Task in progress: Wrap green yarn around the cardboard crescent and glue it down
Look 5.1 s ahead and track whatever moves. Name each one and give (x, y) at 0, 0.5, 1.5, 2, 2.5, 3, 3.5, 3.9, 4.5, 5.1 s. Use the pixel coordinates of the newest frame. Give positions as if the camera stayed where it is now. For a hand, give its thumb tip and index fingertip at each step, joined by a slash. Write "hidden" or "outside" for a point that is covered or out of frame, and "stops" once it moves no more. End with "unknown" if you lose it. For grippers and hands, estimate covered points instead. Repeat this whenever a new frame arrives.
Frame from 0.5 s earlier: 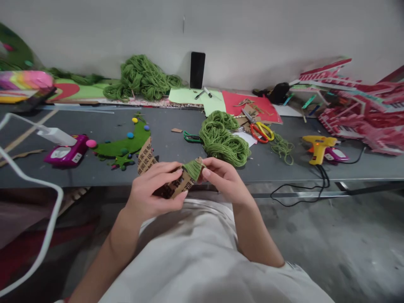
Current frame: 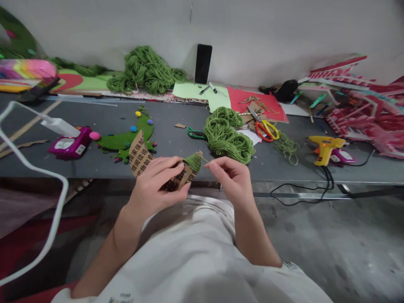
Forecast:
cardboard crescent with green yarn: (165, 175) (165, 177) (172, 196) (168, 190) (165, 185) (174, 193) (186, 183) (175, 182) (168, 191) (170, 188)
left hand: (184, 182)/(186, 170) (185, 183)/(186, 171) (184, 209)/(189, 189) (186, 201)/(191, 189) (184, 192)/(184, 178) (181, 204)/(190, 173) (199, 193)/(197, 156) (176, 196)/(191, 158) (170, 171)/(171, 172) (177, 187)/(170, 197)
right hand: (210, 164)/(206, 170) (208, 170)/(206, 176) (202, 179)/(200, 182) (204, 171)/(207, 176) (215, 178)/(216, 182) (204, 179)/(200, 181) (194, 158)/(196, 164) (194, 161)/(193, 168) (184, 175)/(183, 177) (195, 175)/(200, 180)

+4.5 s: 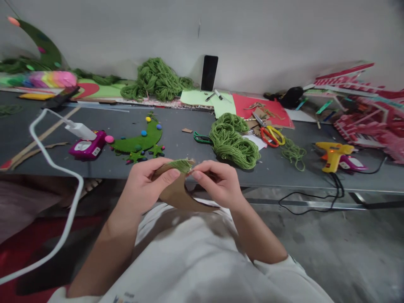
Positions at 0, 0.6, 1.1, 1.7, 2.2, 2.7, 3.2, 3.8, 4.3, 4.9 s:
cardboard crescent with green yarn: (178, 191) (180, 188) (176, 180) (183, 192) (183, 187) (166, 187) (169, 153) (173, 152) (177, 160) (178, 160)
left hand: (180, 172)/(180, 173) (187, 187)/(179, 196) (182, 179)/(182, 180) (186, 178)/(188, 180) (183, 184)/(190, 185) (184, 225)/(205, 199) (181, 171)/(197, 161) (189, 170)/(202, 162) (199, 188)/(203, 172) (200, 186)/(204, 175)
right hand: (194, 176)/(191, 178) (203, 176)/(208, 182) (203, 180)/(207, 186) (204, 179)/(202, 183) (214, 174)/(214, 176) (228, 167)/(229, 174) (222, 192)/(225, 194) (210, 176)/(210, 182) (211, 188)/(209, 191) (214, 183)/(212, 186)

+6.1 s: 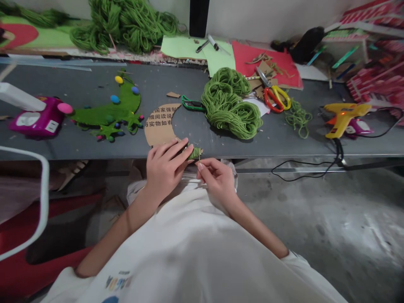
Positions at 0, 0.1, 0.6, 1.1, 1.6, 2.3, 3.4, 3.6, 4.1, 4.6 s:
cardboard crescent with green yarn: (159, 133) (159, 133) (159, 134) (156, 137) (159, 140) (160, 154) (144, 193) (147, 193) (158, 192) (171, 170)
left hand: (188, 160)/(193, 148) (188, 160)/(193, 149) (188, 159)/(194, 149) (180, 162)/(187, 150) (176, 166)/(194, 160) (176, 177)/(197, 182) (185, 155)/(171, 164) (188, 154)/(179, 161) (181, 144)/(175, 155) (176, 155)/(176, 146)
right hand: (199, 166)/(197, 170) (199, 166)/(197, 170) (200, 168)/(195, 168) (193, 169)/(191, 173) (200, 158)/(199, 161) (204, 150)/(219, 168) (178, 151)/(204, 154) (181, 146)/(203, 152) (189, 135)/(196, 144) (194, 148)/(193, 151)

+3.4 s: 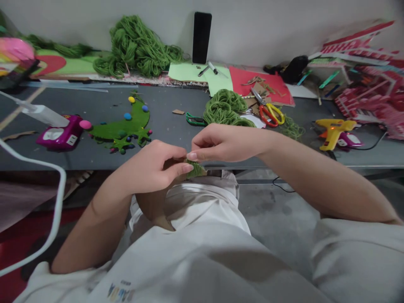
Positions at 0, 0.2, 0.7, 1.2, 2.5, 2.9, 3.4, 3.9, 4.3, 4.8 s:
cardboard crescent with green yarn: (155, 200) (156, 200) (166, 200) (178, 179) (184, 194) (182, 206) (182, 212) (183, 222) (187, 220) (188, 194)
left hand: (190, 166)/(178, 174) (193, 165)/(184, 171) (187, 156)/(181, 166) (183, 166)/(183, 158) (186, 165)/(186, 162) (187, 166)/(189, 171) (193, 167)/(193, 172) (207, 171)/(204, 176) (216, 167)/(201, 178) (198, 153)/(198, 155)
right hand: (185, 162)/(207, 165) (187, 158)/(206, 163) (194, 149)/(200, 156) (199, 160)/(197, 162) (199, 164)/(199, 166) (198, 165)/(199, 169) (205, 161)/(201, 166) (215, 168)/(222, 170) (202, 149)/(222, 145) (205, 142)/(210, 146)

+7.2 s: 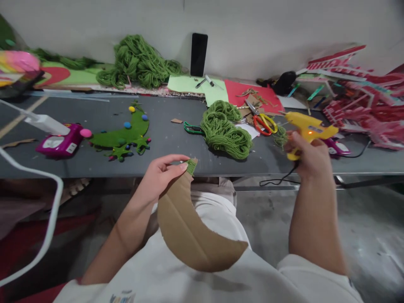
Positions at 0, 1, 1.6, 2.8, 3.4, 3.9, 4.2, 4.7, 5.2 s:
cardboard crescent with green yarn: (184, 231) (180, 207) (179, 208) (176, 206) (177, 203) (176, 203) (178, 202) (181, 195) (182, 185)
yellow hot glue gun: (307, 130) (214, 160) (213, 161) (305, 142) (320, 136) (317, 139) stops
left hand: (189, 166)/(189, 162) (182, 158)/(181, 155) (182, 159)/(181, 154) (182, 158)/(181, 154) (182, 158)/(180, 154) (182, 158)/(180, 153) (182, 158)/(181, 154) (180, 165)/(180, 158) (184, 171)/(185, 161)
right hand: (289, 136)/(287, 140) (210, 171)/(208, 170) (209, 170)/(207, 170) (291, 146)/(293, 145) (300, 142)/(319, 144) (282, 167)/(282, 165) (205, 166)/(205, 170) (195, 171)/(195, 169) (192, 168)/(190, 168)

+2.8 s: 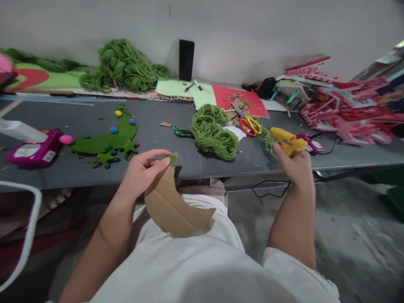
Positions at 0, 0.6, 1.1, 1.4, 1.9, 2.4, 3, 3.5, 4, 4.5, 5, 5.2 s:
cardboard crescent with green yarn: (167, 210) (169, 207) (168, 207) (170, 206) (172, 199) (173, 188) (176, 187) (177, 188) stops
yellow hot glue gun: (287, 141) (300, 136) (296, 138) stops
left hand: (173, 162)/(171, 157) (172, 162)/(171, 157) (173, 161)/(171, 156) (172, 161)/(172, 157) (170, 169)/(170, 161) (175, 174)/(175, 164) (178, 174)/(179, 164) (179, 176)/(180, 165) (180, 178)/(181, 165) (180, 179)/(181, 166) (179, 178)/(165, 155) (178, 177)/(166, 155)
right hand: (275, 146)/(277, 144) (283, 141)/(299, 142) (267, 165)/(267, 164) (195, 168)/(195, 171) (185, 173)/(185, 172) (182, 171)/(180, 170) (188, 170)/(185, 174) (184, 173)/(188, 172) (187, 169)/(187, 170) (191, 168)/(190, 174) stops

